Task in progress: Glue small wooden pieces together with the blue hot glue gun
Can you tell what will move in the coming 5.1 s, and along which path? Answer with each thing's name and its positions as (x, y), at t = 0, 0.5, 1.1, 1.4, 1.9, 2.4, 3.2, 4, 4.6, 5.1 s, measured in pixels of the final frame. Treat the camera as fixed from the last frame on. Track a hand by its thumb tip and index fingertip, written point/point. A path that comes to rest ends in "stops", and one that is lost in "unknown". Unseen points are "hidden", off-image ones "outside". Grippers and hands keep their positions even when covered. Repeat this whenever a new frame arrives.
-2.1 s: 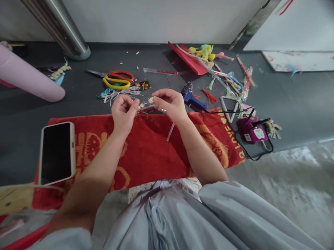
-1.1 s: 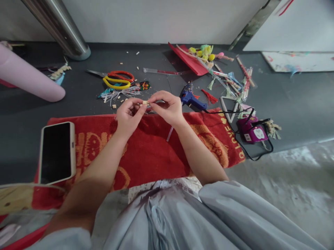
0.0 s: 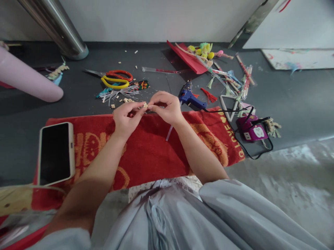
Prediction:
small cluster of glued wooden pieces: (146, 106) (145, 105) (146, 105) (146, 106) (153, 113) (153, 114) (154, 115) (153, 113) stops
left hand: (147, 108)/(145, 106) (147, 107)/(146, 104) (147, 107)/(145, 105) (148, 110)/(147, 107) (152, 116)/(153, 116) (151, 117)/(152, 119) (152, 116)/(152, 116) (151, 115)/(153, 114) stops
right hand: (145, 106)/(148, 108) (145, 105)/(149, 108) (147, 105)/(149, 108) (151, 97)/(153, 101) (138, 98)/(134, 101) (110, 92)/(107, 95) (114, 91)/(114, 96) (159, 90)/(158, 92) (162, 105)/(157, 103) (195, 99)/(196, 92)

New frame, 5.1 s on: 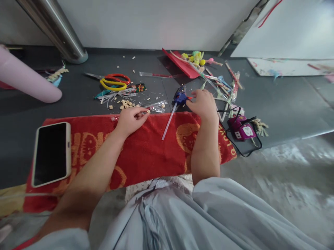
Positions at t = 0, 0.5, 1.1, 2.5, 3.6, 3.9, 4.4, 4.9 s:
blue hot glue gun: (181, 98) (181, 98) (192, 80) (162, 92) stops
small cluster of glued wooden pieces: (148, 112) (148, 111) (147, 109) (133, 98) stops
left hand: (147, 114)/(148, 112) (148, 114)/(148, 112) (147, 112)/(147, 109) (135, 99)/(133, 96) stops
right hand: (189, 101)/(190, 94) (184, 104)/(188, 97) (191, 86)/(189, 91) (161, 101)/(164, 112) stops

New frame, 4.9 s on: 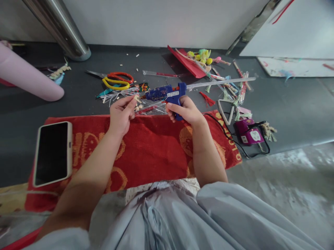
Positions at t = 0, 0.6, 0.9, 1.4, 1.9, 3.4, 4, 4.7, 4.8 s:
blue hot glue gun: (168, 93) (185, 87) (182, 96) (179, 99) (183, 99) stops
small cluster of glued wooden pieces: (136, 99) (136, 97) (136, 96) (135, 97) (134, 98) (134, 98) (149, 107) stops
tiny wooden piece: (167, 107) (167, 107) (167, 107) (167, 107) hidden hidden (152, 107) hidden hidden
left hand: (138, 98)/(136, 96) (136, 96)/(134, 95) (136, 97)/(134, 96) (136, 97)/(134, 96) (135, 97)/(135, 97) (135, 98)/(136, 98) (148, 109)/(149, 106) stops
right hand: (164, 104)/(169, 111) (178, 98)/(181, 99) (185, 106)/(183, 96) (189, 103)/(184, 95) (155, 97)/(153, 99) (153, 99)/(152, 99) (151, 109)/(153, 108) (149, 107)/(152, 109) (149, 107)/(152, 109)

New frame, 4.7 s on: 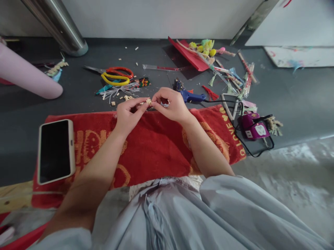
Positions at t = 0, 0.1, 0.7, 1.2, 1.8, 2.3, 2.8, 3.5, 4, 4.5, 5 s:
small cluster of glued wooden pieces: (149, 101) (149, 101) (149, 102) (148, 102) (151, 110) (150, 106) (148, 102) (150, 102) (150, 102) stops
left hand: (149, 103)/(149, 100) (149, 104)/(148, 100) (149, 104)/(148, 102) (151, 100)/(145, 107) (152, 112)/(149, 111) (151, 107)/(147, 106) (149, 104)/(147, 100) (150, 107)/(150, 102) (150, 105)/(148, 101) (149, 103)/(148, 101) (150, 98)/(145, 107)
right hand: (151, 103)/(153, 104) (150, 102)/(153, 104) (149, 102)/(153, 105) (149, 101)/(148, 100) (149, 114)/(149, 109) (150, 109)/(147, 104) (148, 104)/(150, 103) (150, 106)/(152, 100) (150, 106)/(153, 100) (150, 102)/(152, 101) (149, 104)/(148, 102)

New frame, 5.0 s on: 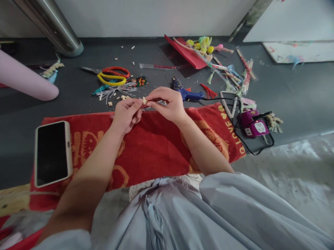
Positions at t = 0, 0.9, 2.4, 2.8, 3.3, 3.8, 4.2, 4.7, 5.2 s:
small cluster of glued wooden pieces: (144, 101) (151, 95) (148, 98) (149, 97) (148, 99) (147, 100) (145, 101) (152, 90) (147, 98)
left hand: (146, 98)/(141, 107) (142, 96)/(138, 102) (126, 93)/(125, 98) (115, 89)/(116, 89) (129, 98)/(131, 94) (145, 106)/(143, 99) (141, 101)/(140, 104) (128, 99)/(129, 90) (143, 104)/(144, 97)
right hand: (145, 104)/(144, 101) (148, 98)/(147, 93) (148, 100)/(146, 96) (149, 99)/(147, 96) (147, 101)/(146, 98) (147, 101)/(144, 99) (146, 101)/(144, 100) (153, 89)/(151, 92) (145, 101)/(145, 96)

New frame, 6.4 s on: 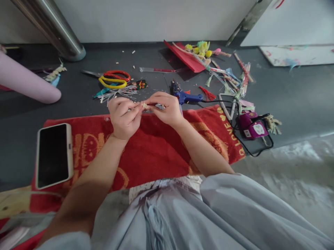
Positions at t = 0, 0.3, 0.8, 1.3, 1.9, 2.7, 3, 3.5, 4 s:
left hand: (142, 108)/(142, 106) (142, 107)/(141, 106) (143, 108)/(142, 106) (144, 110)/(142, 106) (144, 107)/(142, 105) (145, 107)/(143, 104) (145, 108)/(143, 105) (145, 107)/(143, 101) (144, 104)/(141, 100)
right hand: (145, 105)/(142, 105) (145, 105)/(142, 104) (144, 106)/(142, 103) (145, 107)/(142, 105) (144, 107)/(143, 101) (145, 107)/(143, 103) (145, 107)/(142, 104) (148, 103)/(142, 99) (148, 101)/(145, 98)

